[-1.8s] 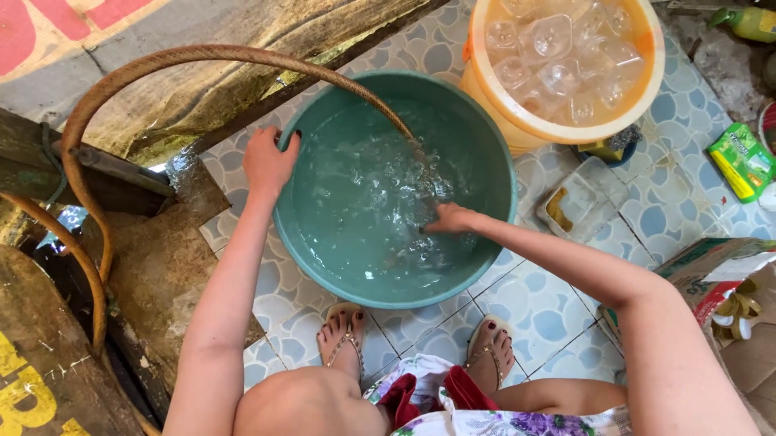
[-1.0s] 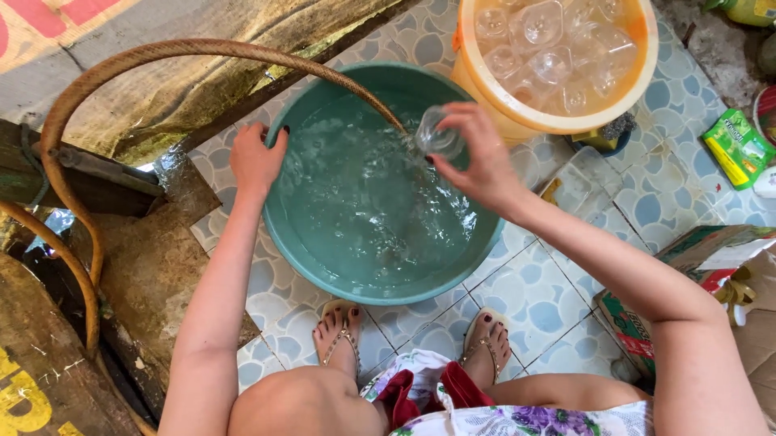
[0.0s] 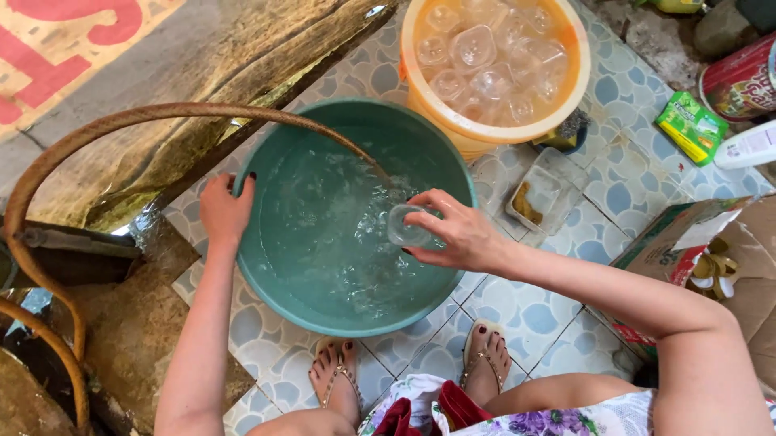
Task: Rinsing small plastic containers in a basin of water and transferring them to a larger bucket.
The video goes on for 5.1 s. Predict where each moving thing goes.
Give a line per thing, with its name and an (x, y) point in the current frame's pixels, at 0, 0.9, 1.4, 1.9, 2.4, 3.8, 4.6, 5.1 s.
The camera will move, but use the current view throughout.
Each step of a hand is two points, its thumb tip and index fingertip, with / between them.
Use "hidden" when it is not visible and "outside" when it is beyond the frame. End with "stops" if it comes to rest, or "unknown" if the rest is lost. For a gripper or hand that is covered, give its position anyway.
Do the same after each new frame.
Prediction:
small clear plastic jar: (410, 226) (563, 45) (550, 36) (539, 28) (531, 22) stops
small clear plastic jar: hidden hidden hidden hidden hidden (369, 221) (352, 224) (351, 233)
right hand: (411, 244)/(404, 223) (548, 61)/(586, 21) unknown

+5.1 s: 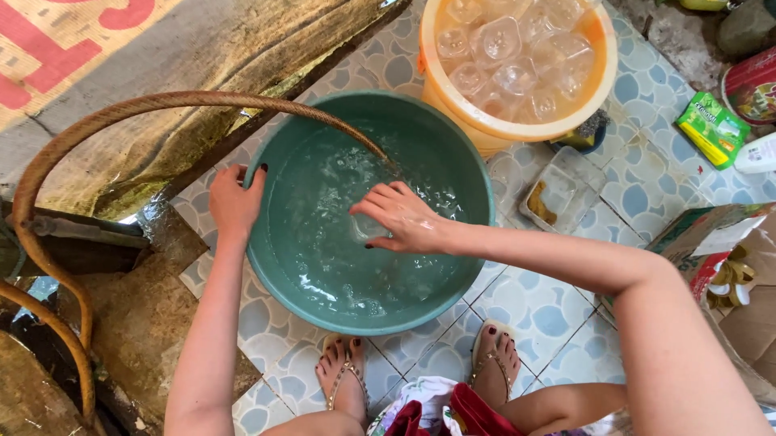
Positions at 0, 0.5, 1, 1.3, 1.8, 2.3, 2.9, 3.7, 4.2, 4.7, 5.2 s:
small clear plastic jar: (370, 225) (418, 217) (459, 210) (596, 78) (608, 62) (605, 60) (580, 45) (536, 21) stops
small clear plastic jar: hidden hidden hidden hidden hidden hidden hidden hidden hidden (332, 249) (355, 235)
right hand: (370, 247)/(359, 213) (415, 240)/(401, 206) (452, 229)/(446, 196) (573, 82)/(594, 47) (597, 58)/(612, 37) (581, 69)/(607, 41) (562, 41)/(591, 25) (552, 51)/(576, 44) (367, 221)/(338, 185) (335, 267)/(322, 253) (352, 262)/(341, 226)

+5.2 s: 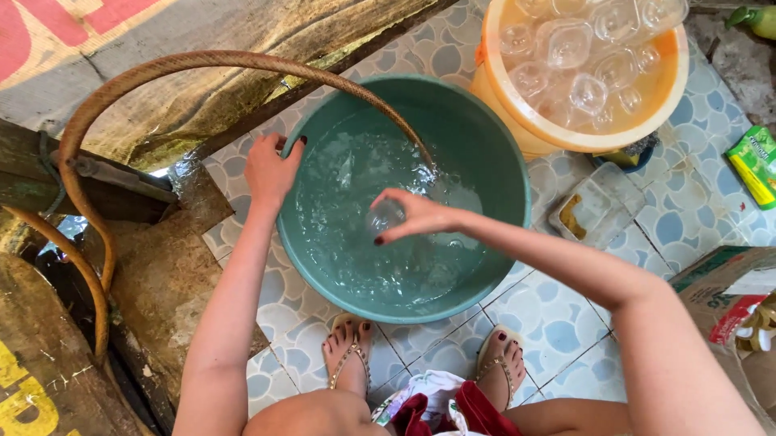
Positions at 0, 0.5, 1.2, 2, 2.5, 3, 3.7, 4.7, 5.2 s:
small clear plastic jar: (386, 219) (430, 172) (412, 205) (432, 179) (444, 183) (436, 195) (548, 152) (654, 92) (654, 92)
right hand: (380, 246)/(372, 208) (421, 207)/(409, 154) (408, 227)/(401, 194) (423, 208)/(431, 155) (444, 206)/(448, 166) (446, 215)/(440, 177) (545, 158)/(571, 115) (631, 90)/(693, 53) (391, 215)/(378, 170)

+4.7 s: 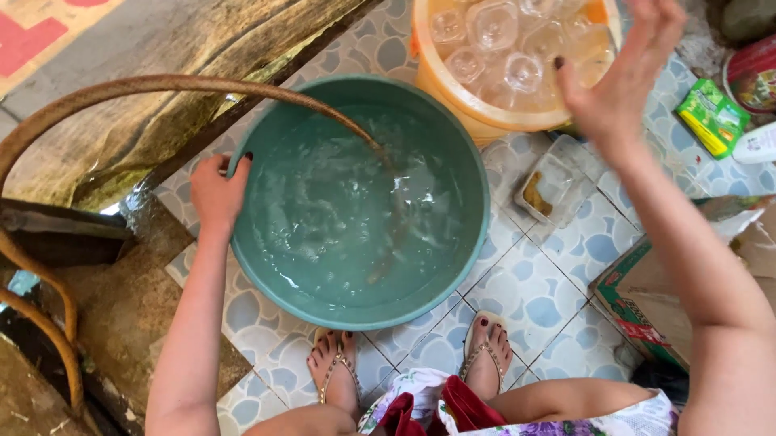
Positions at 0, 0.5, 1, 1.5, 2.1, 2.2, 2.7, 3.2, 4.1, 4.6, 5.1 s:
small clear plastic jar: hidden hidden (298, 239) (333, 172) (374, 203) (374, 202) (358, 194) (382, 135) (374, 205) (370, 201) (385, 167)
right hand: (560, 64)/(610, 20) (356, 219)/(335, 176) (299, 264)/(282, 223) (324, 205)/(324, 145) (360, 206)/(361, 176) (361, 206)/(364, 178) (343, 181)/(361, 175) (381, 122)/(383, 101) (364, 219)/(364, 192) (385, 219)/(359, 192) (398, 188)/(372, 177)

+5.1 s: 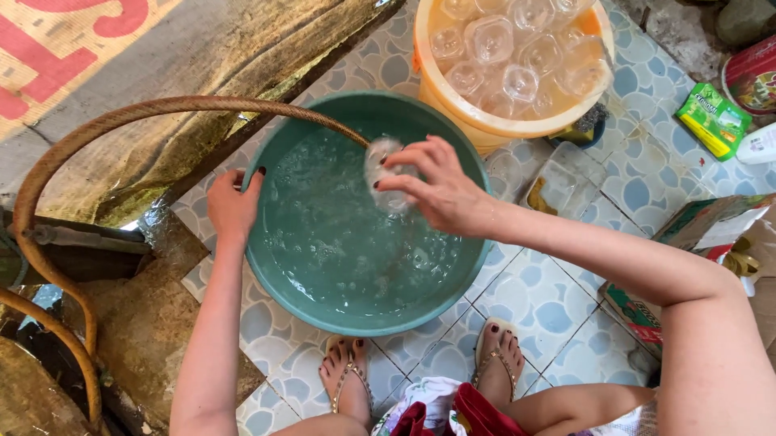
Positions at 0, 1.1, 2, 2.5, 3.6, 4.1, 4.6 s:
brown rubber hose: (109, 119) (109, 119) (109, 119) (109, 119) (91, 78) hidden hidden
small clear plastic jar: (389, 174) (514, 28) stops
right hand: (402, 193)/(377, 183) (499, 62)/(522, 21) (306, 218)/(315, 190) (367, 290)/(350, 268) (400, 130)/(397, 107) unknown

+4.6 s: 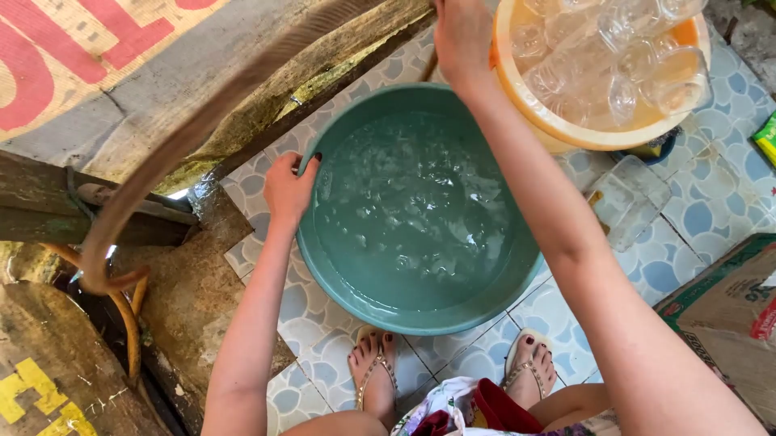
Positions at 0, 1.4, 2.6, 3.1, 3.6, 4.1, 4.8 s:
teal plastic basin: (420, 208) (413, 211) (350, 198) (307, 191) (300, 181) (312, 201) (214, 202)
left hand: (315, 156)/(308, 172) (301, 195)/(290, 161) (251, 191)/(255, 193) (253, 219)/(244, 211) (263, 236)/(251, 235) (282, 247)/(272, 236) (273, 238)/(257, 235)

